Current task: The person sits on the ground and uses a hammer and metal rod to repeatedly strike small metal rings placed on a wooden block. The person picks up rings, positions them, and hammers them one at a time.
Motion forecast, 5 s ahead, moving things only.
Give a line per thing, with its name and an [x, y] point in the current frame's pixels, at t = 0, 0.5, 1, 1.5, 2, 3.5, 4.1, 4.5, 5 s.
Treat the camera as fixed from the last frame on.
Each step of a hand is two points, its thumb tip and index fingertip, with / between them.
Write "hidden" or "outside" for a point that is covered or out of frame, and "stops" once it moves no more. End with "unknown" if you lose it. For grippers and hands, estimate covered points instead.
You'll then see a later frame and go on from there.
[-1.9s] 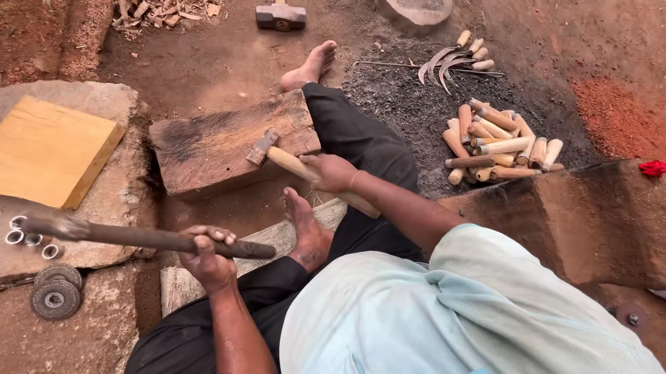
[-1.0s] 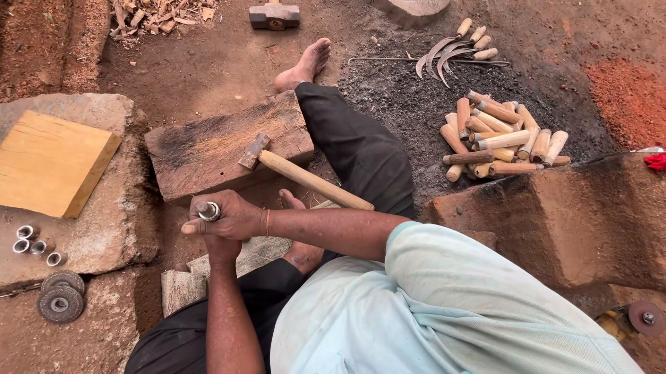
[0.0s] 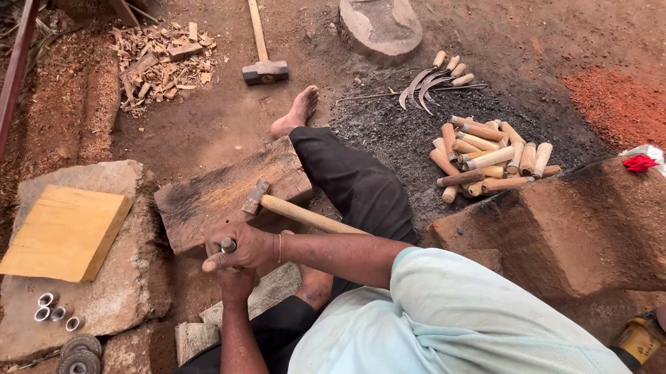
tapered metal rod: [229, 249] [219, 243] [212, 261] [183, 269] [183, 276] [219, 254] [220, 255] [230, 261] [230, 263]
small metal ring: [228, 245] [194, 194] hidden hidden hidden hidden hidden hidden hidden
left hand: [253, 246]/[234, 240] [249, 245]/[244, 241] [239, 251]/[232, 250] [224, 256]/[217, 258] [219, 261]/[218, 264] [239, 255]/[232, 266] [242, 257]/[228, 267] [253, 269]/[239, 281] [253, 272]/[235, 281]
right hand: [205, 266]/[222, 260] [156, 219]/[186, 215] [298, 217]/[306, 208] [314, 231]/[321, 212] [317, 231]/[324, 212] [321, 229]/[327, 211] [318, 228]/[325, 210] [316, 230]/[323, 213] [315, 234]/[322, 217]

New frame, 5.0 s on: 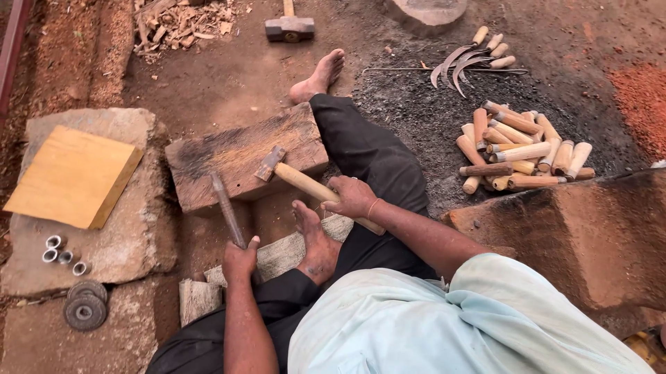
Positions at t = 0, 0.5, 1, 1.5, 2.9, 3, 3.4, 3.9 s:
tapered metal rod: [234, 226] [235, 224] [235, 224] [234, 223] [235, 222] [234, 221] [232, 217] [239, 212]
left hand: [257, 239]/[238, 245] [258, 238]/[239, 244] [259, 237]/[238, 243] [258, 238]/[237, 244] [258, 235]/[240, 242] [258, 235]/[239, 242] [256, 234]/[240, 241] [248, 218]/[226, 222]

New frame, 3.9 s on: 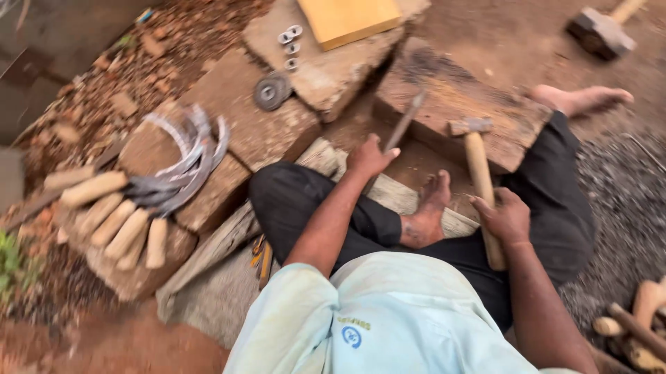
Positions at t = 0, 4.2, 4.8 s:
small wooden-handled hammer: [480, 177] [465, 164] [473, 165]
left hand: [397, 151]/[376, 139] [406, 288]/[419, 277] [321, 153]/[302, 131]
right hand: [471, 198]/[493, 193] [456, 190]/[474, 185] [487, 166]/[487, 168]

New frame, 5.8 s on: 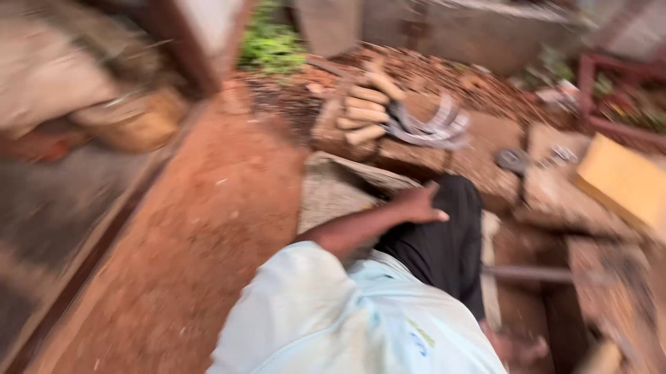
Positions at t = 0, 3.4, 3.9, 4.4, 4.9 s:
small wooden-handled hammer: [604, 358] outside outside outside outside
small metal ring: hidden hidden outside [542, 334] hidden
small metal ring: hidden hidden [537, 222] [521, 241] [531, 256]
left hand: [445, 216]/[434, 181] [552, 177]/[552, 182] [544, 212]/[541, 221] [526, 228]/[523, 241] [533, 240]/[535, 258]
right hand: [563, 346]/[554, 341] outside outside [541, 314]/[554, 314] [547, 358]/[585, 357]

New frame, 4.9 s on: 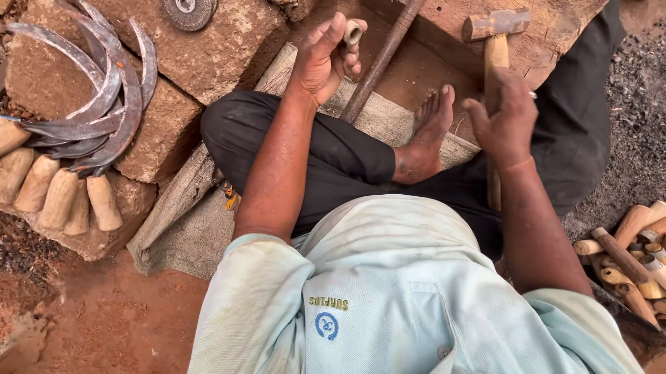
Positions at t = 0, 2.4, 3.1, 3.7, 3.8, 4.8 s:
small wooden-handled hammer: [496, 83] [498, 84] [499, 83] [504, 81] [503, 79] [464, 63]
tapered metal rod: [383, 57] [383, 57] [383, 57] [383, 57] [383, 57] [364, 34]
small metal ring: [354, 33] [375, 15] stops
small metal ring: hidden hidden outside outside [356, 0] hidden
left hand: [333, 21]/[359, 27] outside outside outside [368, 10]/outside outside
right hand: [463, 106]/[492, 71] [479, 102]/[515, 71] [481, 99]/[517, 69] [481, 97]/[516, 65] [481, 95]/[518, 64] [484, 83]/[516, 45]

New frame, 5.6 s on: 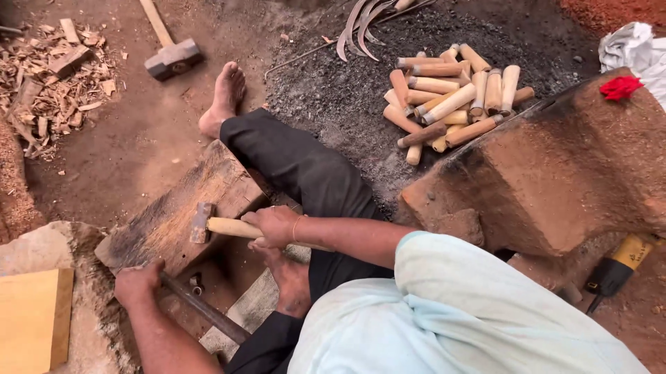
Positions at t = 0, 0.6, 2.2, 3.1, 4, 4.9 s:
small wooden-handled hammer: [248, 230] [234, 225] [242, 218] [159, 226] [255, 193] [75, 286]
tapered metal rod: [198, 303] [180, 311] [147, 303] [121, 289] [137, 346] [178, 345]
small metal ring: hidden hidden hidden [109, 266] hidden [90, 352]
left hand: [165, 263]/[147, 278] [160, 285]/[163, 285] [111, 271]/[117, 266] [146, 272]/[140, 272] [97, 349]/[111, 316] [153, 352]/[179, 323]
right hand: [253, 247]/[244, 218] [244, 241]/[239, 216] [250, 237]/[243, 222] [183, 266]/[167, 221] [269, 202]/[233, 175] [86, 298]/[40, 268]

